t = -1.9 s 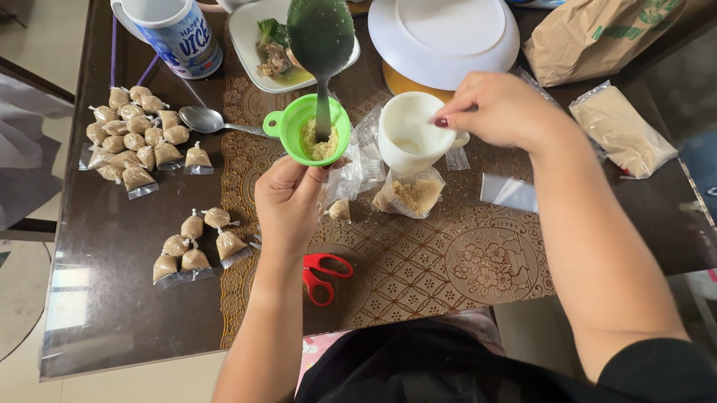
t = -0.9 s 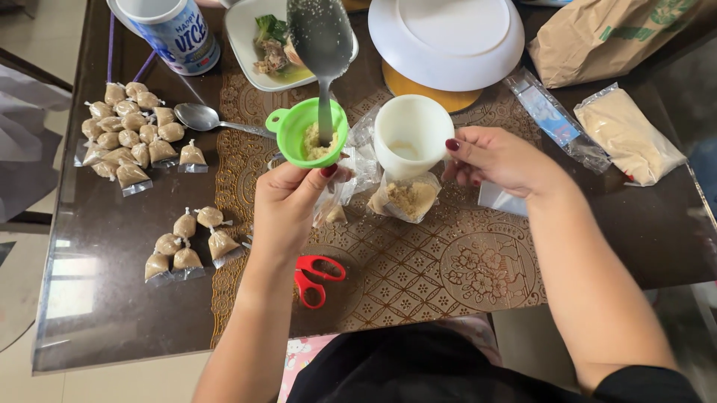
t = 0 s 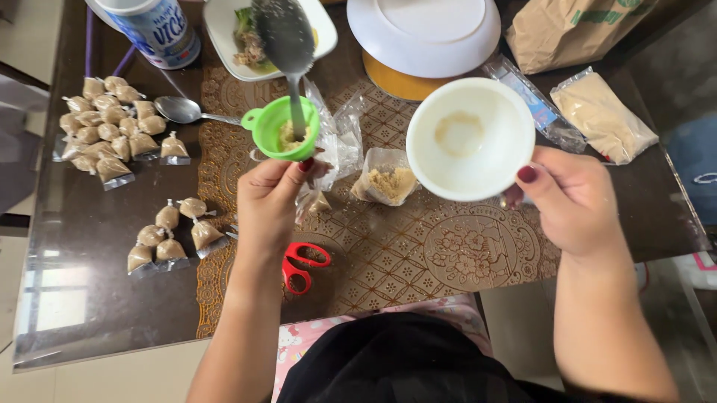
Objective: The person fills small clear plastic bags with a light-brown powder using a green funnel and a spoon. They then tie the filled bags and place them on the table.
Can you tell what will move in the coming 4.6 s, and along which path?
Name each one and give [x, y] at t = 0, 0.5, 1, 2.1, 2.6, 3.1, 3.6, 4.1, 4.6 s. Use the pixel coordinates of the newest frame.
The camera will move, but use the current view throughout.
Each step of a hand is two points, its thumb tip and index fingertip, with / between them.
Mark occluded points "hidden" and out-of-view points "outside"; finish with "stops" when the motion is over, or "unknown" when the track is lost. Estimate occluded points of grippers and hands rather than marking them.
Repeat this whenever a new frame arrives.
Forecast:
green plastic funnel: [285, 128] [287, 128] [287, 130] [321, 137] [344, 143] [367, 132] [355, 137] [351, 138] [351, 123]
large metal spoon: [291, 69] [295, 71] [295, 74] [334, 84] [369, 88] [364, 93] [415, 102] [437, 85] [365, 83]
plain white mug: [469, 140] [483, 173] [488, 170] [389, 108] [379, 122] stops
narrow clear plastic bag with powder: [313, 195] [310, 198] [311, 200] [325, 204] [340, 202] [353, 217] [340, 222] stops
left hand: [305, 162]/[314, 155] [306, 163]/[314, 156] [307, 164]/[315, 159] [325, 170]/[333, 160] [339, 174]/[343, 163] [357, 177]/[357, 156] [349, 175]/[353, 157] [344, 176]/[349, 156] [346, 172]/[349, 152]
right hand: [526, 168]/[501, 169] [546, 200]/[532, 198] [554, 193]/[543, 209] [439, 101]/[427, 123] [439, 106]/[445, 90] [370, 88]/[361, 77] [463, 55]/[451, 45] [482, 36]/[460, 35] [390, 57]/[377, 59]

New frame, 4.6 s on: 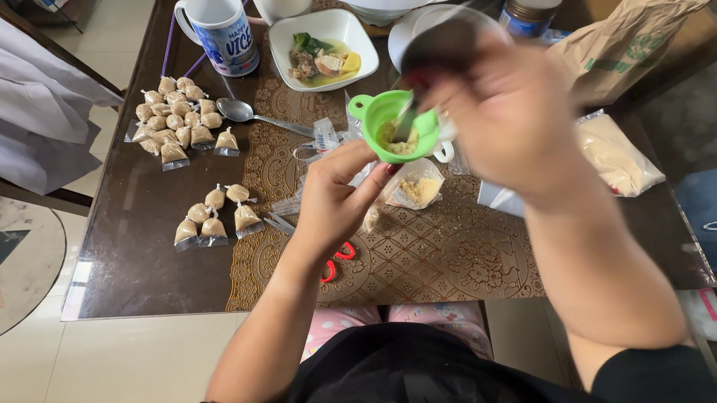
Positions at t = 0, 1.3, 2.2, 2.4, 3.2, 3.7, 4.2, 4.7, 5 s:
green plastic funnel: [399, 127] [392, 130] [397, 143] [400, 137] [399, 144] [393, 153] [393, 156] [400, 169] [398, 174]
large metal spoon: [423, 87] [455, 79] [454, 96] [420, 100] [451, 113] [474, 115] [465, 107] [433, 125] [460, 123]
left hand: [389, 167]/[394, 150] [383, 166]/[388, 149] [387, 177]/[393, 162] [391, 177]/[396, 158] [385, 177]/[390, 160] [382, 180]/[388, 162] [381, 183]/[387, 170] [388, 192]/[390, 174] [388, 195]/[392, 179]
right hand: [447, 69]/[435, 71] [475, 60]/[470, 65] [485, 70]/[469, 59] [418, 95]/[417, 92] [487, 91]/[489, 89] [465, 95]/[467, 94] [486, 82]/[486, 78] [461, 101]/[465, 96] [499, 90]/[497, 95]

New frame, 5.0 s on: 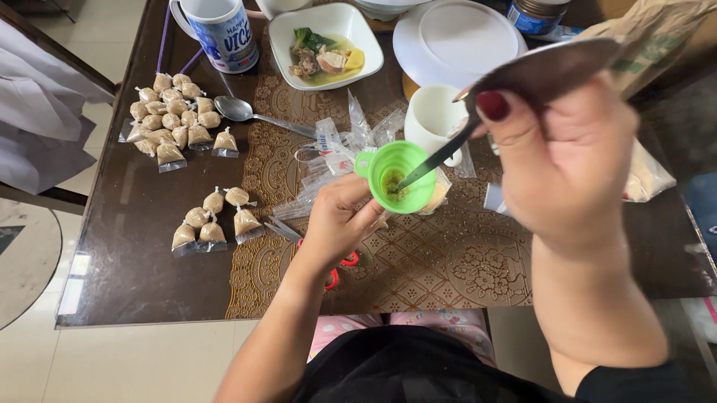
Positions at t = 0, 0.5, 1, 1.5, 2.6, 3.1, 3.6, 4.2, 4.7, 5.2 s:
large metal spoon: [468, 129] [440, 144] [491, 143] [481, 142] [497, 175] [489, 167] [499, 172] [519, 163] [493, 165] [517, 185]
left hand: [390, 198]/[395, 182] [390, 202]/[393, 188] [392, 205]/[399, 189] [392, 205]/[394, 194] [385, 199]/[388, 185] [384, 199]/[387, 183] [390, 207]/[391, 194] [391, 204]/[391, 189] [385, 200]/[385, 183] [377, 192]/[381, 177]
right hand: [511, 95]/[508, 99] [477, 117]/[474, 113] [522, 118]/[523, 110] [495, 118]/[488, 116] [504, 160]/[499, 150] [505, 153]/[497, 147] [529, 157]/[525, 147] [518, 153]/[512, 142] [503, 161]/[498, 142] [513, 182]/[512, 156]

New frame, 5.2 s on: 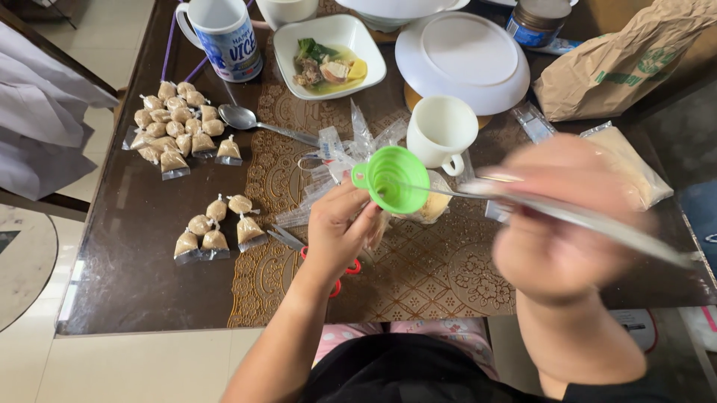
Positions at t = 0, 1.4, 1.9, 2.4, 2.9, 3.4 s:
green plastic funnel: [397, 180] [407, 187] [395, 158] [376, 133] [356, 197] [356, 197]
large metal spoon: [515, 198] [454, 125] [511, 117] stops
narrow clear plastic bag with powder: [378, 228] [378, 226] [361, 199] [352, 200] [333, 205] [377, 195]
left hand: [378, 202]/[381, 188] [385, 203]/[390, 186] [365, 169]/[370, 155] [348, 175]/[355, 163] [339, 164]/[345, 155] [398, 160]/[408, 137]
right hand: [512, 196]/[511, 170] [454, 124]/[444, 112] [400, 94]/[382, 84] [380, 92]/[374, 84] [389, 129]/[388, 114] [423, 182]/[417, 150]

